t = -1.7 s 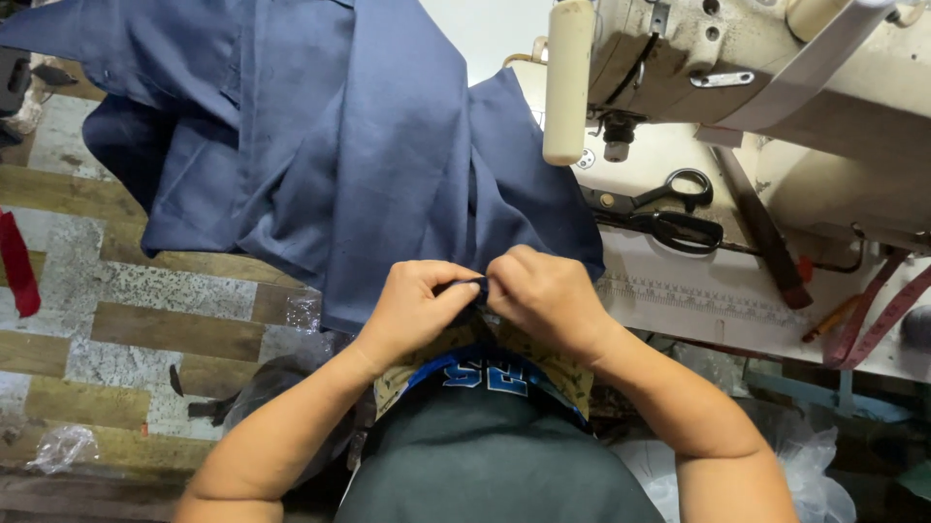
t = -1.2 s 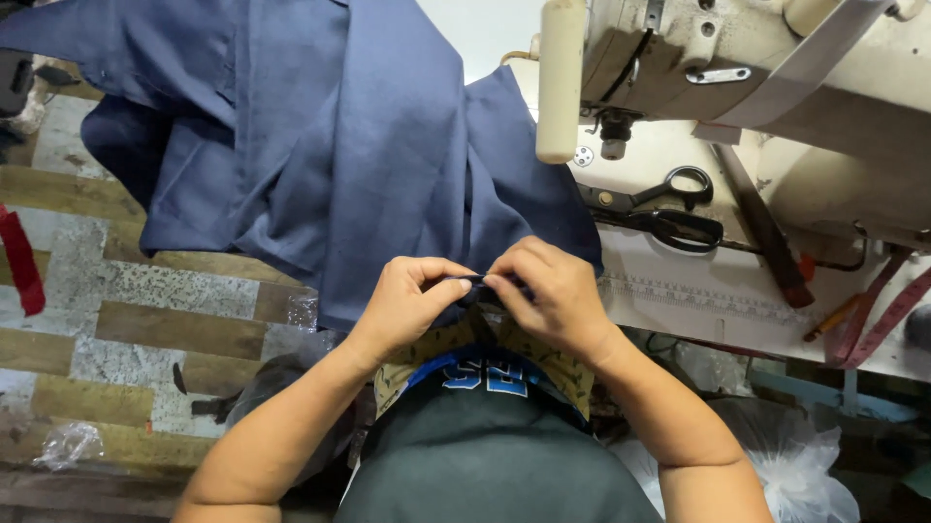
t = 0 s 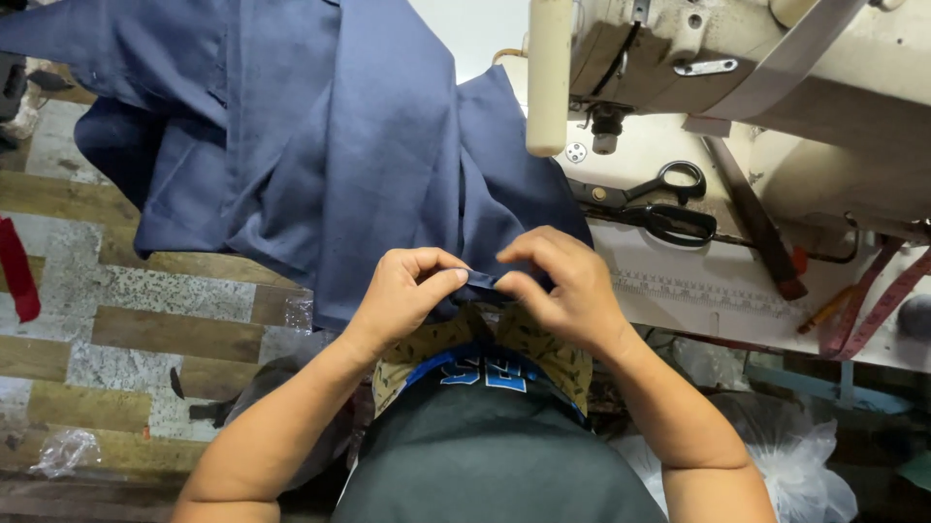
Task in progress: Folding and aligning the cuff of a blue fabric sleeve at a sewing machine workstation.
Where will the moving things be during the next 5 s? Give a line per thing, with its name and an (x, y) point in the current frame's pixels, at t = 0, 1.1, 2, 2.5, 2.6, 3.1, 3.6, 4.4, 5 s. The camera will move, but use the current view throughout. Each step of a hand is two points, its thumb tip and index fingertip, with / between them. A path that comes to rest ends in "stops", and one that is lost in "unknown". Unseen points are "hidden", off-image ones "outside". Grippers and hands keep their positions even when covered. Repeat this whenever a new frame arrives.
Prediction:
left hand: (463, 276)/(471, 273) (480, 277)/(466, 252) (482, 284)/(476, 299) (492, 291)/(479, 305) (494, 295)/(476, 308) (484, 313)/(474, 318) (488, 286)/(494, 275) (484, 280)/(490, 272) (463, 274)/(469, 269)
right hand: (495, 272)/(500, 261) (508, 268)/(506, 270) (517, 286)/(524, 295) (497, 291)/(502, 294) (496, 291)/(501, 294) (522, 282)/(522, 288) (531, 268)/(527, 259) (543, 260)/(533, 266) (516, 282)/(513, 256)

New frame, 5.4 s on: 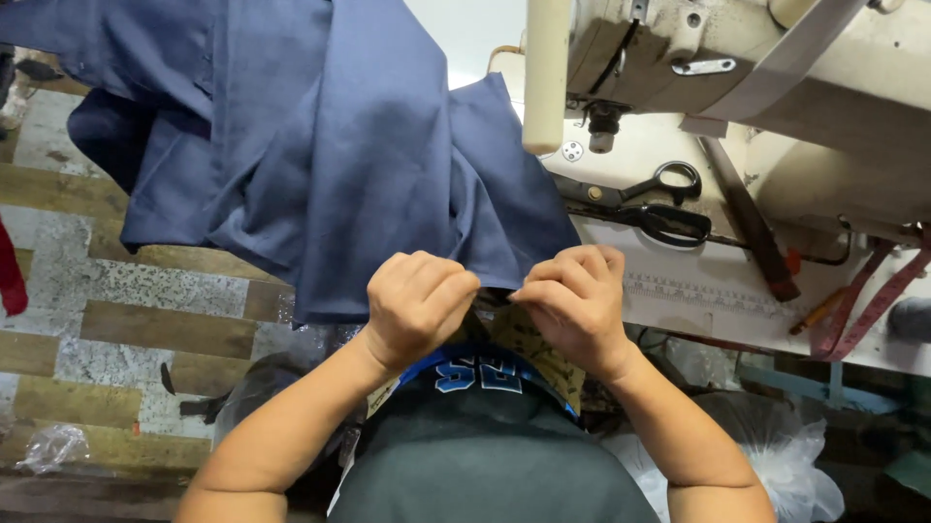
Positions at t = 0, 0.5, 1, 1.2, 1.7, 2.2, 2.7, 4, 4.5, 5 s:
left hand: (473, 279)/(475, 281) (482, 288)/(481, 301) (478, 299)/(481, 304) (448, 296)/(450, 298) (496, 294)/(502, 284) (499, 287)/(508, 278) (488, 282)/(497, 274) (473, 280)/(477, 271) (479, 285)/(480, 293) (489, 274)/(477, 297)
right hand: (515, 283)/(519, 297) (502, 292)/(503, 294) (523, 280)/(521, 295) (590, 256)/(589, 259) (526, 274)/(519, 274) (516, 270)/(519, 279) (537, 274)/(534, 277) (502, 280)/(503, 269) (528, 299)/(528, 301) (510, 289)/(513, 289)

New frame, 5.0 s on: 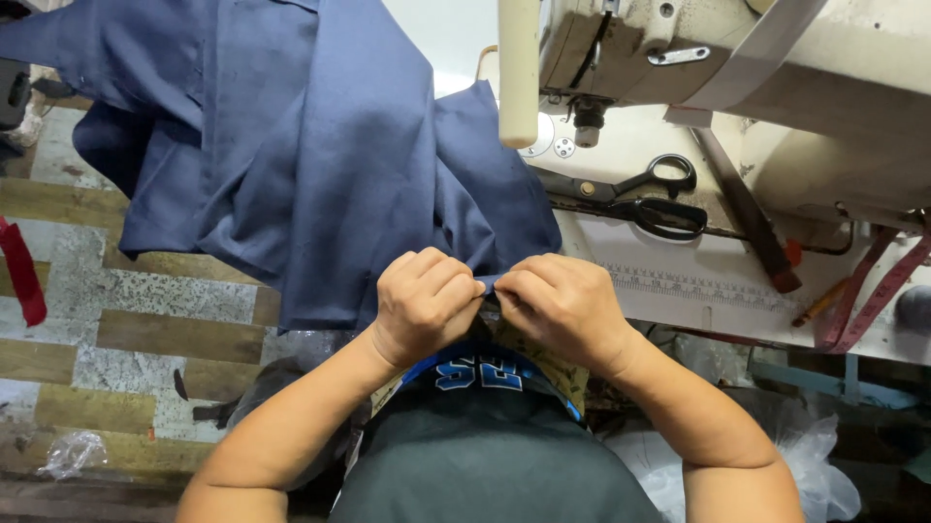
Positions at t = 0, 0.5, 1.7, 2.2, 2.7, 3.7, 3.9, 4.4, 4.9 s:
left hand: (478, 272)/(467, 295) (475, 266)/(466, 291) (479, 283)/(470, 287) (486, 286)/(464, 258) (453, 289)/(469, 289) (471, 288)/(462, 222) (469, 288)/(457, 224) (456, 289)/(444, 243) (470, 284)/(471, 274)
right hand: (501, 286)/(503, 286) (512, 267)/(513, 274) (511, 271)/(504, 258) (489, 282)/(499, 273) (506, 278)/(506, 271) (475, 265)/(481, 271) (516, 251)/(509, 263) (484, 268)/(486, 254) (490, 271)/(493, 268)

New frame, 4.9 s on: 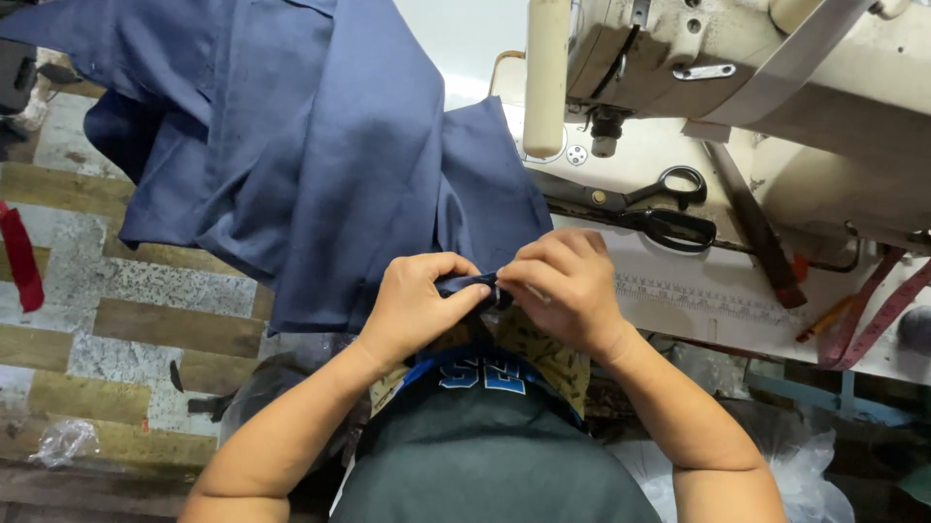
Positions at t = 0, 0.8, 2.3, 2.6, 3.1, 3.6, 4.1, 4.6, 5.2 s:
left hand: (482, 288)/(483, 278) (483, 291)/(479, 281) (474, 298)/(467, 300) (478, 296)/(473, 301) (474, 293)/(465, 300) (465, 317)/(454, 317) (469, 285)/(479, 267) (480, 285)/(484, 270) (474, 283)/(480, 274)
right hand: (503, 276)/(506, 273) (491, 267)/(496, 267) (505, 280)/(502, 280) (496, 287)/(501, 289) (519, 272)/(519, 280) (555, 227)/(564, 230) (515, 262)/(507, 264) (496, 267)/(494, 274) (507, 264)/(506, 267)

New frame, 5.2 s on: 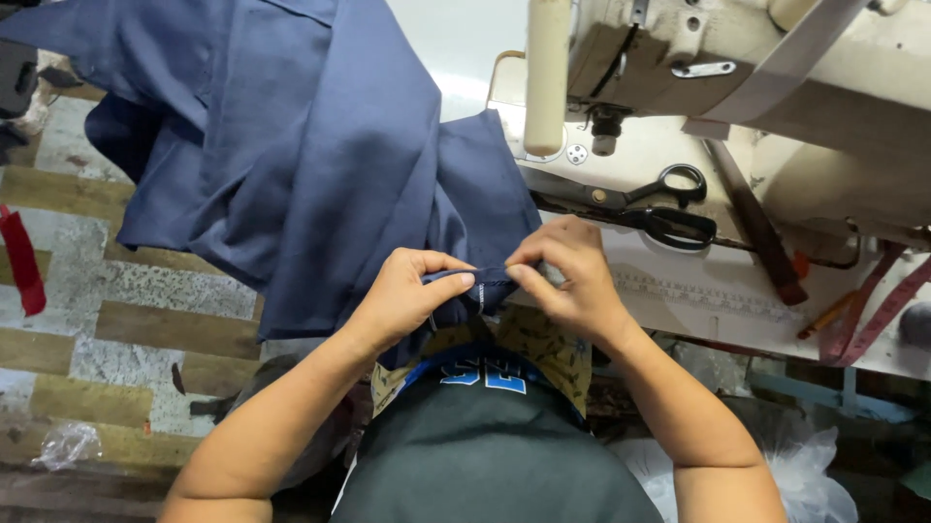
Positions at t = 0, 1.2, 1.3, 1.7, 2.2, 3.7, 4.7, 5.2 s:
left hand: (475, 282)/(481, 274) (480, 289)/(486, 279) (462, 285)/(469, 275) (473, 282)/(477, 271) (465, 296)/(472, 286) (463, 281)/(454, 293) (462, 280)/(450, 300) (463, 280)/(444, 303)
right hand: (508, 263)/(507, 266) (539, 257)/(538, 267) (544, 242)/(553, 243) (478, 274)/(486, 275) (531, 228)/(539, 235) (480, 279)/(480, 284) (485, 286)/(482, 258) (495, 282)/(483, 282)

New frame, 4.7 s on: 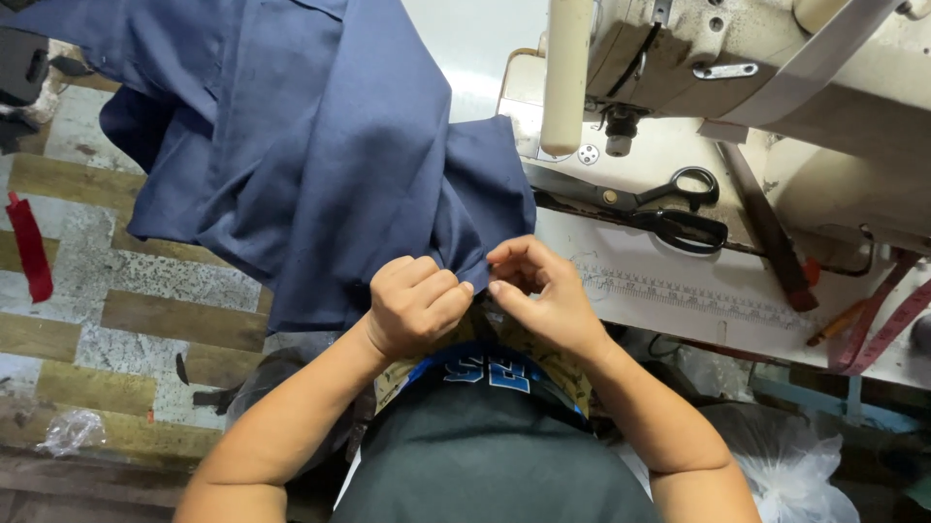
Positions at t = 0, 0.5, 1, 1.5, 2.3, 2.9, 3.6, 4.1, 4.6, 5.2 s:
left hand: (471, 279)/(457, 298) (472, 278)/(451, 301) (469, 272)/(448, 298) (467, 279)/(446, 304) (437, 286)/(429, 301) (460, 287)/(466, 268) (448, 287)/(461, 269) (442, 286)/(455, 269) (445, 286)/(464, 272) (441, 280)/(460, 263)
right hand: (492, 285)/(490, 256) (503, 281)/(491, 281) (513, 257)/(510, 257) (478, 279)/(478, 281) (491, 269)/(483, 247) (491, 258)/(489, 260) (495, 255)/(505, 255) (504, 236)/(509, 240) (470, 266)/(474, 273) (479, 265)/(478, 270)

